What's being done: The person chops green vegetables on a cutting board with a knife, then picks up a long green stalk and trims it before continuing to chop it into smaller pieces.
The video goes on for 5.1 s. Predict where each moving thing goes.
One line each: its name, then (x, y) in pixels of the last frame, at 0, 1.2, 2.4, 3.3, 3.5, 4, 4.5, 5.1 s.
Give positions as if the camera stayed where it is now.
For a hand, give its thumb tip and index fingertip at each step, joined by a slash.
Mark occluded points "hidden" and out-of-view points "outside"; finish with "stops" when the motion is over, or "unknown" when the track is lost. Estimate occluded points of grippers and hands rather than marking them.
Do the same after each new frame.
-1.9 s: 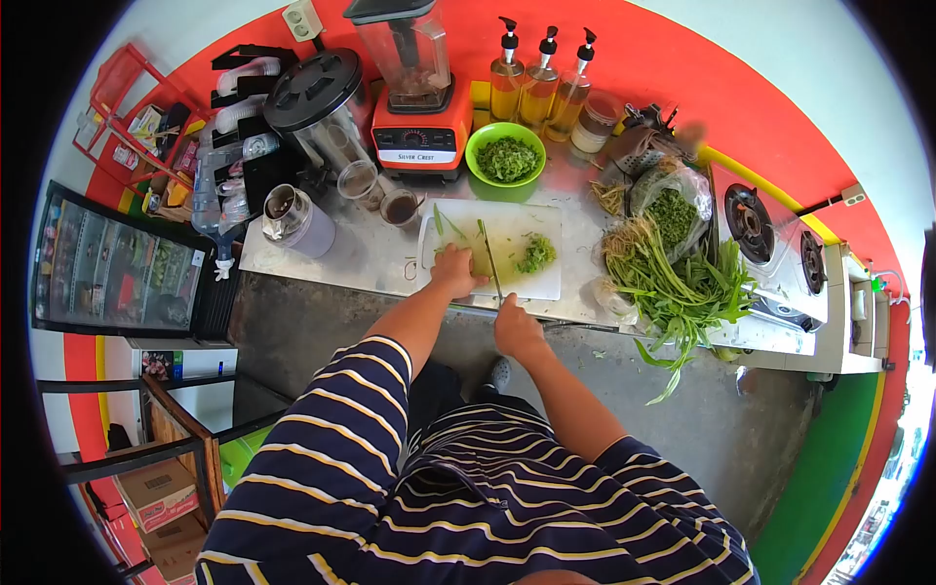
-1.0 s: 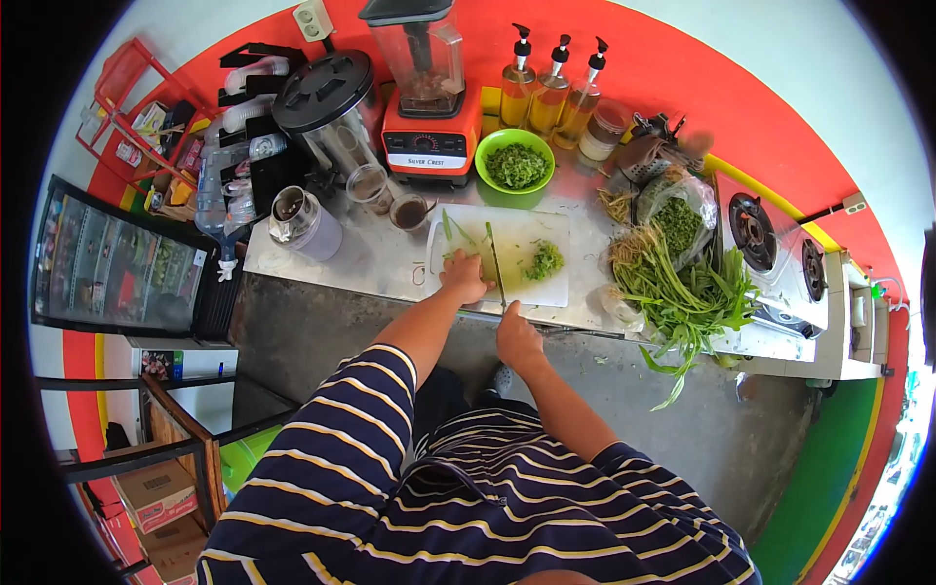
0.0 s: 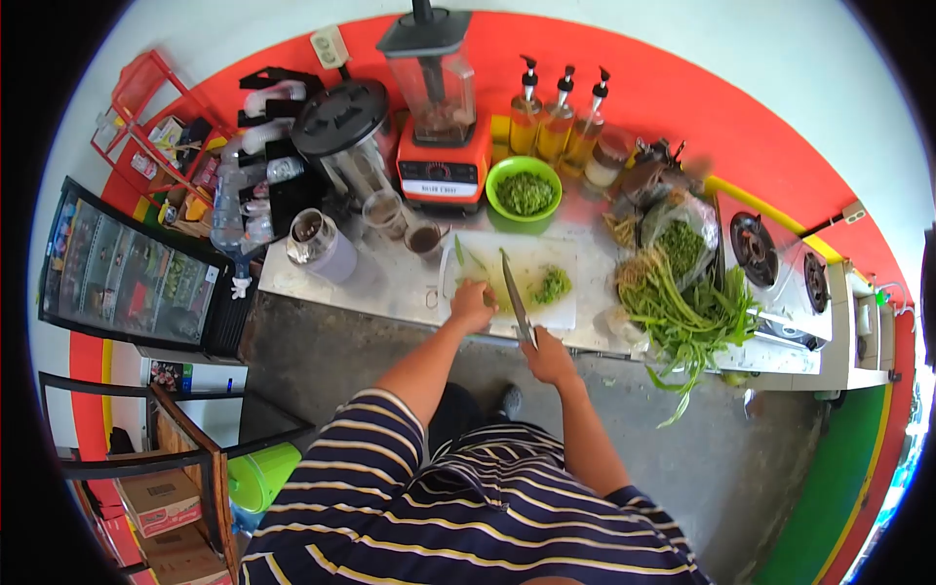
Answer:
kitchen knife: (519, 304) (540, 297) (521, 301) (518, 302) (514, 302) (514, 304) (509, 303) (503, 299)
long green stalk: (483, 272) (490, 302) stops

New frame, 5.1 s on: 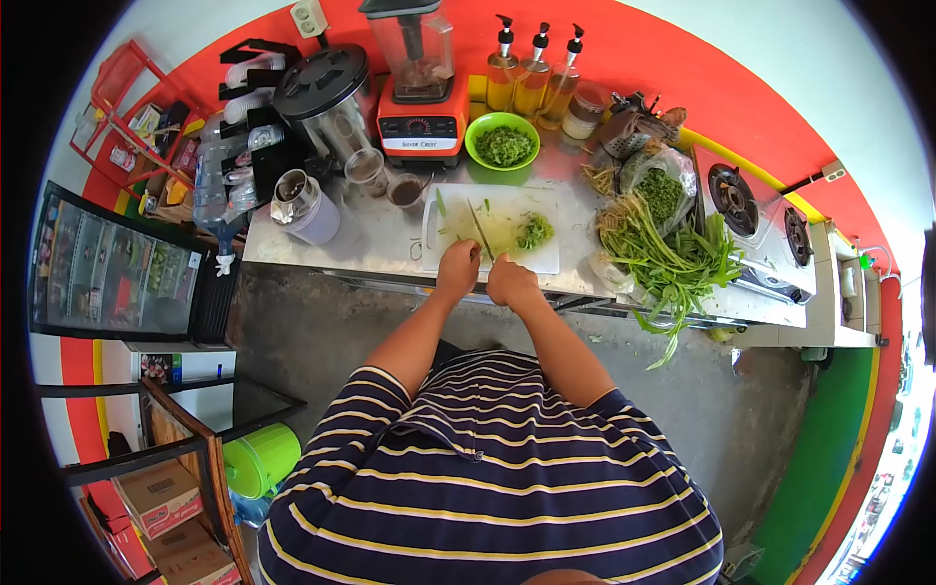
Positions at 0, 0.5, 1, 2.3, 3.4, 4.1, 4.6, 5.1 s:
kitchen knife: (487, 246) (481, 249) (478, 253) (516, 247) (511, 237) stops
long green stalk: (480, 252) (476, 252) (472, 251) (503, 246) (498, 248) stops
left hand: (477, 254)/(477, 249) (474, 250)/(473, 248) (469, 251)/(469, 250) (506, 251)/(504, 247) (500, 248)/(499, 242) (499, 249)/(497, 243) (499, 249)/(498, 242) (489, 246)/(494, 243)
right hand: (499, 279)/(507, 264) (487, 287)/(499, 268) (477, 289)/(492, 274) (516, 277)/(528, 271) (514, 270)/(525, 258) (508, 281)/(518, 270) stops

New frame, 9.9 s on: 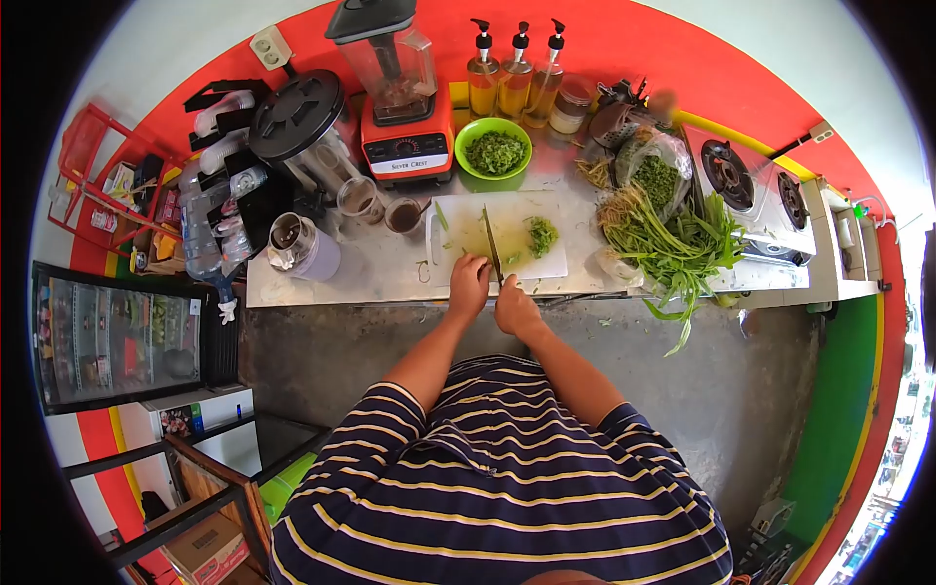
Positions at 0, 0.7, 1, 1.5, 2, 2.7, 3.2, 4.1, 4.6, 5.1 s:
kitchen knife: (496, 257) (509, 275) (539, 266) (488, 242) (491, 257) (461, 256) (536, 255) (522, 254) (499, 251) (499, 249)
short green leafy stalk: (440, 216) (440, 216) (440, 216) (447, 242) (381, 276) (392, 283) (483, 260) stops
left hand: (487, 263)/(486, 259) (440, 259)/(441, 240) (460, 247)/(449, 216) (446, 271)/(445, 247) (386, 296)/(381, 276) (391, 301)/(390, 282) (478, 263)/(482, 258) stops
right hand: (504, 296)/(513, 284) (530, 306)/(536, 291) (548, 301)/(560, 293) (496, 275)/(506, 266) (485, 286)/(498, 286) (458, 280)/(469, 278) (532, 275)/(544, 277) (523, 281)/(536, 278) (510, 282)/(517, 274) (509, 285)/(517, 273)

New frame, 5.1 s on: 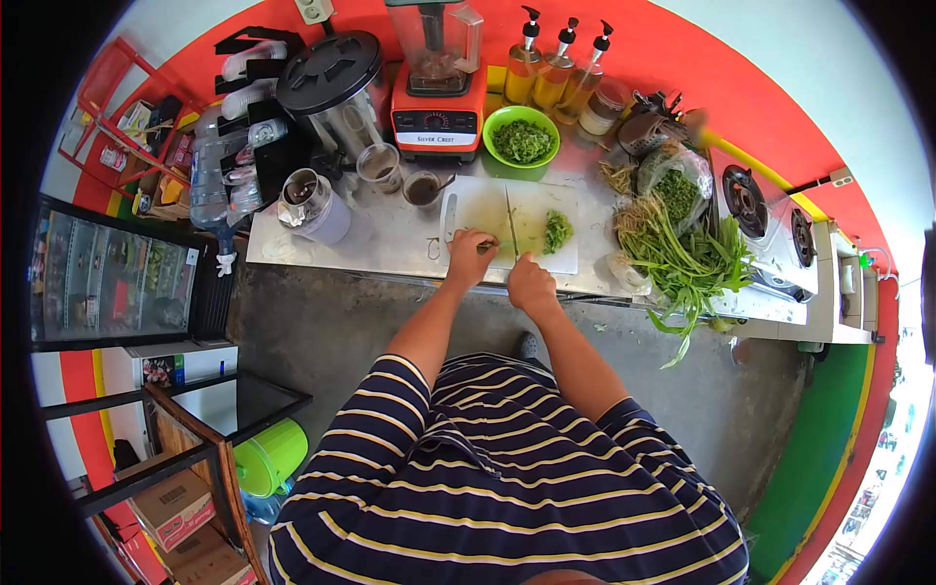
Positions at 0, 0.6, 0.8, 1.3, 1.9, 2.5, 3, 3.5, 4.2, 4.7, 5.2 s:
kitchen knife: (513, 237) (510, 230) (510, 237) (508, 234) (505, 237) (536, 237) (517, 233) (515, 238) (511, 234) (507, 238) (505, 239)

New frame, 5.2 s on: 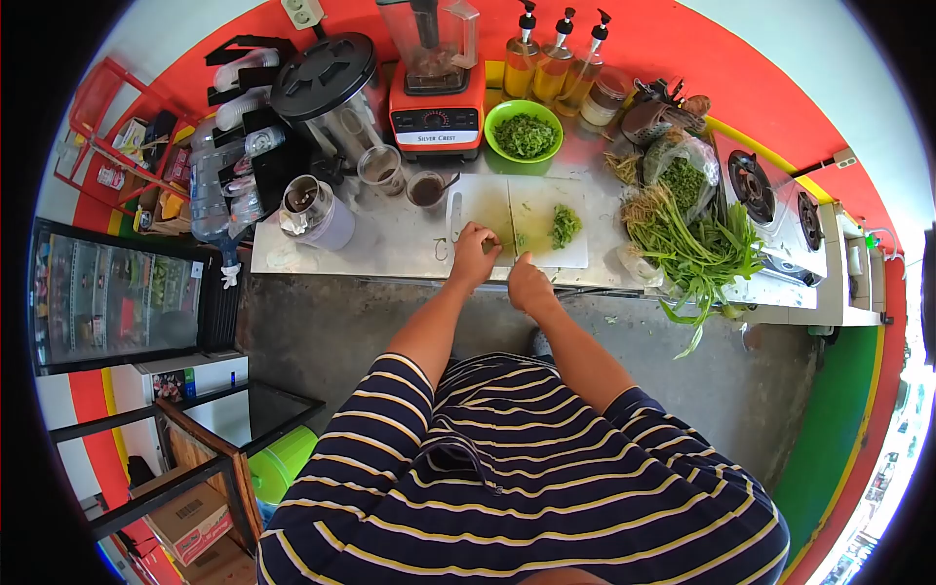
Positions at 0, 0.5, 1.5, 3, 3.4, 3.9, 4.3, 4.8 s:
right hand: (522, 276)/(527, 261) (522, 277)/(529, 258) (518, 280)/(527, 265) (516, 268)/(523, 248) (506, 276)/(518, 257) (510, 287)/(521, 266) stops

